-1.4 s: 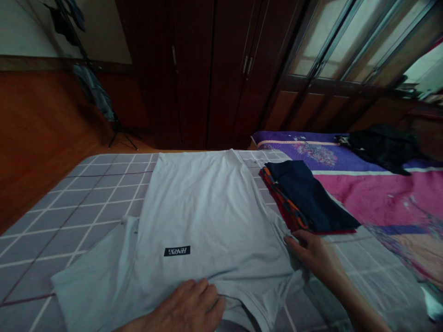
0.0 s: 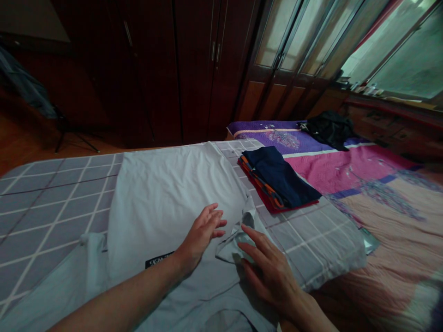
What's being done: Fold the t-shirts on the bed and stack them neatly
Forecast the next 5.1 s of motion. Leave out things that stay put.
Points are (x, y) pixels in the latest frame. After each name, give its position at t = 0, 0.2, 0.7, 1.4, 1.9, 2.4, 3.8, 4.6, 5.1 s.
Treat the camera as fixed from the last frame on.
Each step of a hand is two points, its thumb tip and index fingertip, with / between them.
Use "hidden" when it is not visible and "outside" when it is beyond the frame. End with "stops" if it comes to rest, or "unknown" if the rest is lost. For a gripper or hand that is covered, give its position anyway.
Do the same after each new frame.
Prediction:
light grey t-shirt: (180, 226) (177, 223) (181, 217) (182, 214) (178, 214) (183, 215) (183, 225) (190, 225) (198, 229)
left hand: (219, 211)/(220, 206) (231, 234)/(228, 214) (250, 218)/(261, 215) (230, 211)/(241, 213) (232, 213)/(241, 217) (236, 211)/(246, 210) (97, 221)/(101, 221) outside (78, 280)/(83, 276)
right hand: (248, 260)/(238, 247) (262, 267)/(258, 251) (291, 264)/(282, 257) (298, 265)/(290, 253) (307, 260)/(301, 257) (274, 238)/(268, 233) (196, 270)/(175, 243) outside/(130, 293) (149, 292)/(137, 258)

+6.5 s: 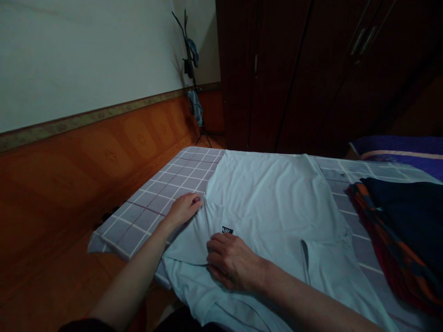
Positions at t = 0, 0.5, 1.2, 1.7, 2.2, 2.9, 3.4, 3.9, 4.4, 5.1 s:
light grey t-shirt: (263, 231) (262, 229) (261, 229) (262, 229) (259, 231) (249, 234) (249, 234) (250, 233) (250, 231) (253, 230)
left hand: (203, 202)/(203, 202) (207, 194)/(203, 198) (204, 194)/(200, 198) (217, 203)/(218, 189) (209, 219)/(213, 199) (183, 286)/(206, 270) (190, 286)/(207, 268) (194, 273)/(210, 264) (191, 270)/(207, 262) (200, 250)/(209, 238)
right hand: (210, 269)/(216, 268) (211, 268)/(213, 265) (206, 274)/(207, 259) (202, 290)/(198, 245) (206, 270)/(203, 235) outside/(331, 327) (335, 302)/(334, 286) (340, 253)/(334, 241) (349, 284)/(351, 277) outside

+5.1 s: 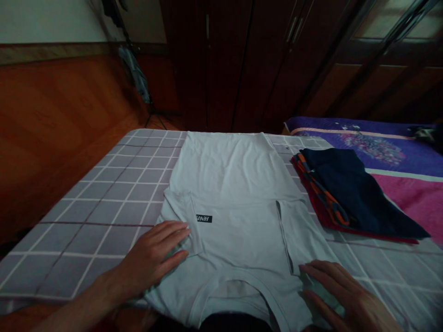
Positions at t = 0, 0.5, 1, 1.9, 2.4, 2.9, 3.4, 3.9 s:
light grey t-shirt: (232, 210) (231, 209) (231, 211) (234, 195) (236, 185) (232, 180) (231, 177) (220, 179)
left hand: (182, 251)/(191, 234) (171, 284)/(190, 238) (163, 278)/(190, 264) unknown

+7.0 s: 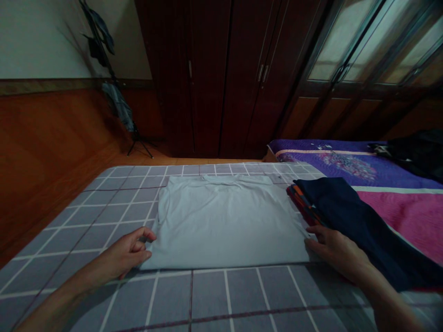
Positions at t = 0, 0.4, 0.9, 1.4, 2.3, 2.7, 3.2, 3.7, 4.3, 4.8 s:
light grey t-shirt: (225, 221) (229, 238) (231, 236) (228, 234) (227, 232) (226, 230) (231, 234) stops
left hand: (154, 252)/(153, 244) (147, 239)/(148, 235) (167, 198)/(166, 199) (184, 198)/(187, 196) (252, 191)/(254, 191) (260, 185)/(260, 187) (271, 191)/(270, 180) (228, 206)/(227, 190) (215, 237)/(220, 211) (151, 245)/(157, 234)
right hand: (310, 238)/(307, 232) (307, 235)/(310, 233) (204, 299)/(199, 254) (202, 302)/(199, 255) (202, 306)/(201, 255) (201, 308)/(200, 250) (204, 305)/(199, 251) (205, 303)/(199, 255) (276, 255)/(272, 228) unknown

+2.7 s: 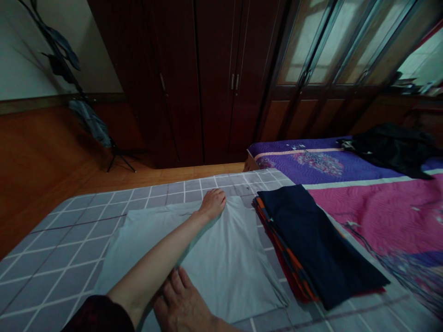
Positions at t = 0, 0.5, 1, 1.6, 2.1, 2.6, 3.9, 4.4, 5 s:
light grey t-shirt: (190, 254) (195, 257) (195, 257) (195, 257) (196, 257) (197, 257) (160, 262) (166, 262) (170, 286)
left hand: (225, 200)/(226, 202) (233, 207)/(233, 194) (190, 228)/(191, 209) (163, 272)/(171, 240) (90, 294)/(102, 277) (78, 287)/(90, 279) (85, 302)/(94, 273) (96, 321)/(103, 288) outside/(125, 315)
right hand: outside/(148, 288) outside/(147, 290) outside/(147, 295) (222, 284)/(221, 253) unknown

